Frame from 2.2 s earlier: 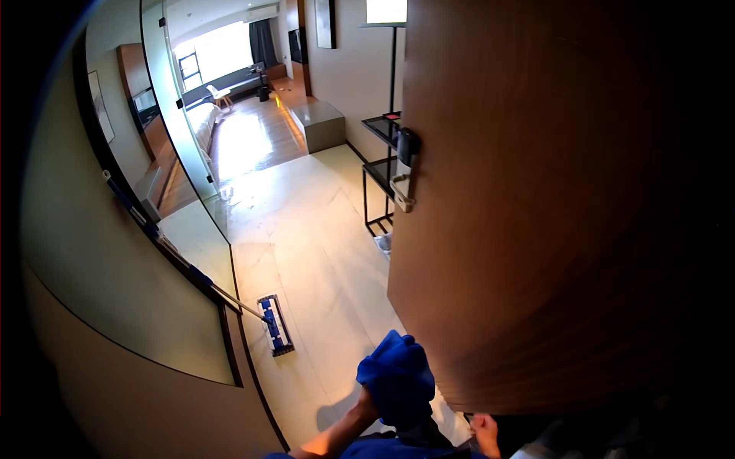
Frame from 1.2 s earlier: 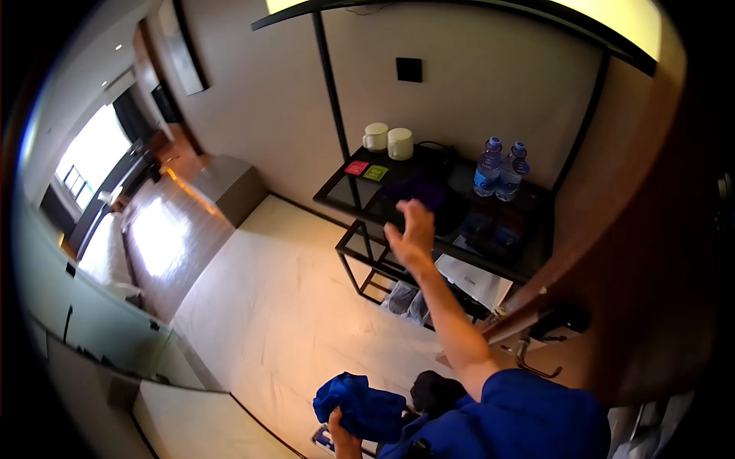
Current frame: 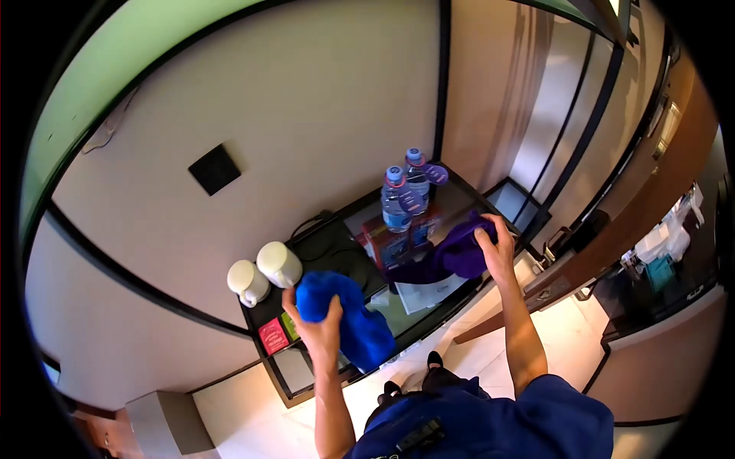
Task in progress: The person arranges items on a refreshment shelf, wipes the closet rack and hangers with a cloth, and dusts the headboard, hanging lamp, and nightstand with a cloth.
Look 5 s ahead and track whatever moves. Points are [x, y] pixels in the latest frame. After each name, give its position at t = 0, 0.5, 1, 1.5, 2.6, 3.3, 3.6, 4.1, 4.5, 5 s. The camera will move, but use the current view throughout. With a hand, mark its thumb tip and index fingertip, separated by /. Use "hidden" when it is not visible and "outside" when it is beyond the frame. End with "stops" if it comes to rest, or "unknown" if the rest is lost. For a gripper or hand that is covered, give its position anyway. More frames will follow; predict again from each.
blue cloth: [345, 316] [357, 295] [357, 295] [357, 295] [357, 295] [357, 295] [357, 295] [331, 293] [369, 222] [354, 212]
purple cloth: [457, 252] [465, 253] [467, 256] [456, 227] [473, 235] stops
water bottle with purple tag: [396, 201] [396, 201] [403, 205] [402, 204] [401, 199] [411, 189] [406, 185] stops
water bottle with purple tag: [417, 180] [417, 180] [420, 182] [424, 180] [432, 169] stops
left hand: [337, 299]/[295, 284] [381, 231]/[372, 223] [414, 161]/[399, 164] [427, 157]/[411, 152] [424, 150]/[407, 146] [422, 142]/[416, 143] [422, 142]/[413, 134] [348, 309]/[326, 294] [404, 328]/[398, 313] [367, 279]/[334, 257]
right hand: [477, 232]/[482, 216] [490, 226]/[509, 209] [484, 242]/[493, 229] [463, 207]/[476, 187] [465, 210]/[475, 188] [425, 191]/[433, 169] [461, 197]/[472, 174] [406, 270]/[406, 236] [380, 229]/[384, 186] [363, 272]/[355, 268]

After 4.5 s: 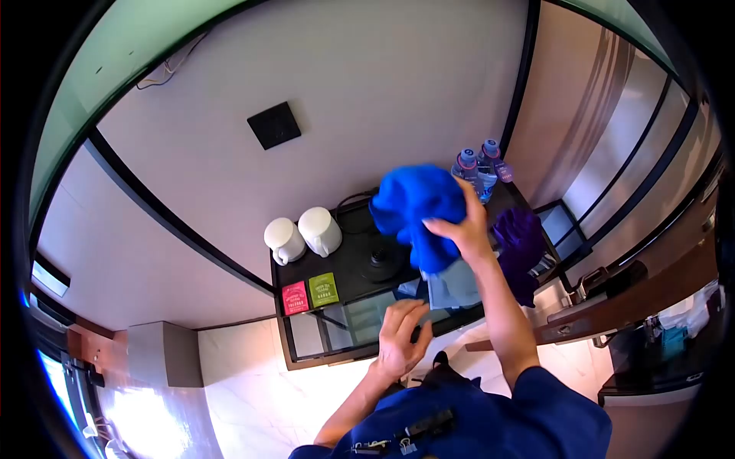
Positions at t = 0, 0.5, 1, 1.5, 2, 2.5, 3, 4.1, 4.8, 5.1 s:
blue cloth: [419, 211] [407, 195] stops
purple cloth: [518, 250] [518, 250] [507, 263] [518, 297] [407, 289] [405, 263] [407, 267] [334, 291] [289, 316] [296, 335]
black kettle base with cord: [379, 258] [385, 252] [390, 272] [469, 257] [459, 254] stops
left hand: [425, 324]/[425, 308] [402, 266]/[376, 237] [395, 269]/[393, 242] [478, 275]/[474, 245] [323, 300]/[318, 281] [325, 303]/[318, 284] [329, 305]/[320, 287] [358, 304]/[348, 297] [369, 306]/[356, 293] [361, 304]/[347, 291]
right hand: [430, 222]/[444, 179] [401, 258]/[394, 253] [507, 261]/[516, 247] [539, 297]/[530, 273] [373, 251]/[369, 231] [383, 220]/[382, 209] [382, 220]/[384, 215] [337, 294]/[333, 285] [278, 331]/[280, 329] [297, 328]/[287, 319]

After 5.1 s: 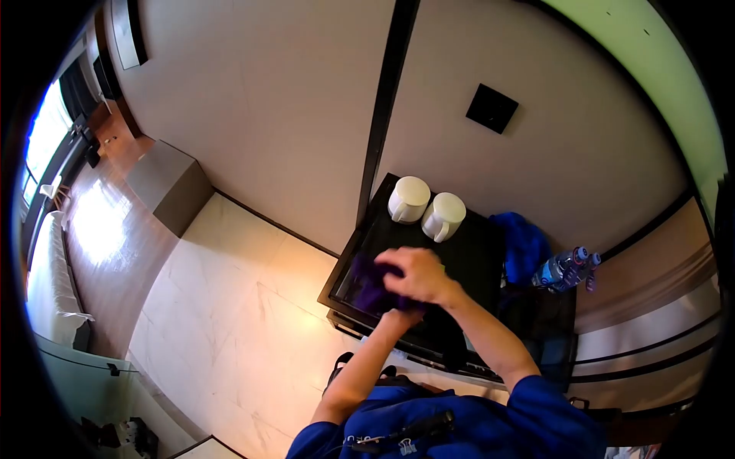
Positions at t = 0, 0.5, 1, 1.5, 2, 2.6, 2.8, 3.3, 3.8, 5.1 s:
purple cloth: [381, 285] [409, 254] [496, 250] [437, 207] [487, 244] [489, 234] [482, 241] [412, 220] [407, 218] [415, 202]
white mug: [408, 200] [408, 200] [408, 200] [408, 200] [408, 200] [403, 262] stops
white mug: [443, 217] [443, 217] [443, 217] [443, 217] [443, 217] [445, 276] [445, 265] stops
white mug lid: [412, 192] [412, 192] [412, 192] [412, 192] [412, 192] [409, 257] [406, 256] stops
white mug lid: [449, 208] [449, 208] [449, 208] [449, 208] [449, 208] [448, 267] [450, 254] stops
black rectangular tray: [439, 250] [439, 250] [439, 250] [430, 273] [434, 267] stops
left hand: [428, 296]/[425, 277] [422, 292]/[413, 275] [430, 290]/[433, 264] [425, 322]/[431, 311] [419, 267]/[428, 236] [409, 280]/[413, 238] [417, 272]/[405, 227] [366, 258]/[363, 256] stops
right hand: [386, 278]/[380, 263] [413, 263]/[411, 248] [494, 214]/[492, 194] [444, 211]/[423, 203] [482, 219]/[479, 200] [431, 285]/[439, 247] [467, 221]/[483, 203] [405, 242]/[396, 233] [395, 232]/[387, 222] [406, 192]/[400, 180]

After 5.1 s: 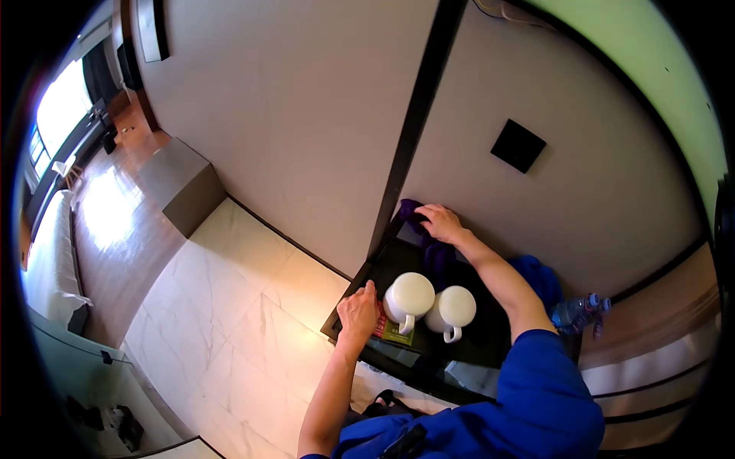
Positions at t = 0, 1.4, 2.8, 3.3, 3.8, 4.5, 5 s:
purple cloth: [430, 239] [499, 296] stops
white mug: [409, 301] [425, 292] [434, 235] [440, 233] stops
white mug: [451, 312] [451, 312] [451, 312] [458, 296] [457, 297] [501, 302] [480, 275]
white mug lid: [413, 294] [512, 254] [461, 227] [443, 228] [447, 223] stops
white mug lid: [457, 306] [457, 306] [457, 306] [457, 306] [467, 289] [547, 312] [515, 271]
left hand: [372, 298]/[370, 287] [412, 320]/[418, 332] [434, 247]/[430, 252] [447, 311]/[443, 309] [466, 314]/[467, 321] [485, 331]/[488, 340] [475, 299]/[475, 305]
right hand: [422, 225]/[416, 213] [509, 284]/[516, 225] [454, 248]/[459, 205] [444, 248]/[442, 209] [451, 302]/[465, 273] [562, 308]/[550, 289] [506, 279]/[517, 250]

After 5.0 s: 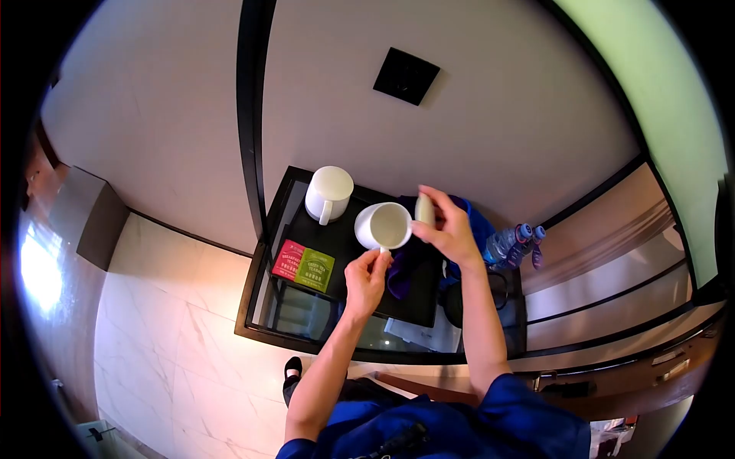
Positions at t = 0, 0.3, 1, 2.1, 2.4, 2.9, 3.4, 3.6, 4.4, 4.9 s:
purple cloth: [413, 247] [413, 247] [422, 234] [462, 183] [445, 125] [525, 148] [503, 340] [481, 342] [430, 375] [437, 390]
white mug: [384, 227] [370, 216] [371, 199] stops
white mug lid: [424, 215] [377, 204] [376, 187] stops
black kettle base with cord: [462, 303] [462, 303] [462, 303] [462, 303] [462, 303] [462, 303] [462, 303] [462, 303] [462, 303] [455, 331]
black rectangular tray: [362, 252] [362, 252] [360, 256] [357, 238] [359, 241] [369, 240] stops
left hand: [386, 254]/[389, 260] [380, 232]/[381, 239] [370, 303]/[347, 268] [366, 286]/[348, 248] [365, 285]/[348, 248] [374, 241]/[359, 221] [443, 292]/[434, 274] [474, 328]/[463, 295] [410, 349]/[415, 340] [434, 354]/[436, 356]
right hand: [415, 225]/[422, 190] [367, 223]/[373, 184] [440, 218]/[453, 194] [509, 136]/[518, 129] [411, 66]/[394, 52] [537, 109]/[541, 88] [525, 308]/[529, 298] [484, 325]/[477, 302] [488, 289]/[498, 289] [468, 357]/[466, 363]

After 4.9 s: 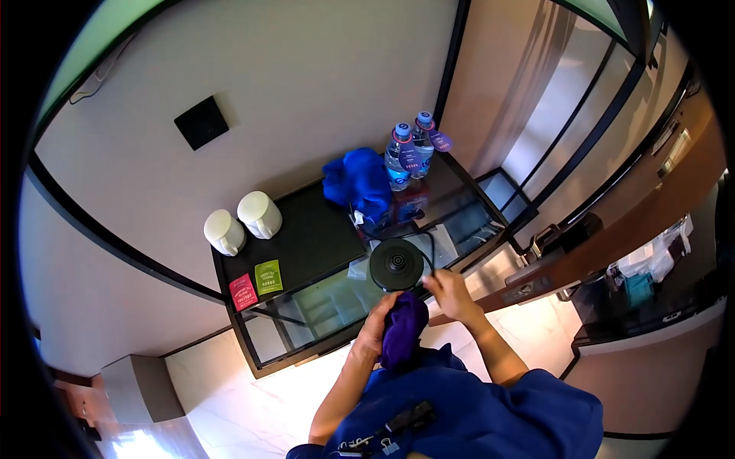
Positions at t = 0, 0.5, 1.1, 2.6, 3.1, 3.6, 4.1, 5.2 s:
blue cloth: [358, 184] [358, 184] [358, 184] [358, 184] [358, 184] [350, 194] [384, 228] [371, 232]
purple cloth: [403, 329] [403, 337] [409, 338] [338, 293] [335, 296] [340, 300] [338, 299] [319, 306]
black kettle base with cord: [396, 264] [394, 266] [382, 275] [325, 231] [323, 228] [320, 220] stops
left hand: [394, 295]/[406, 293] [394, 308]/[404, 307] [418, 302]/[409, 298] [302, 230]/[307, 235] [302, 236]/[301, 240] [305, 240]/[297, 237] [303, 242]/[300, 243] [278, 270]/[286, 269]
right hand: [425, 279]/[431, 283] [380, 232]/[385, 228] [349, 239]/[345, 227] [324, 196]/[322, 196] [320, 163]/[311, 153] [343, 169]/[335, 148] [385, 233]/[381, 212] [318, 317]/[293, 262]

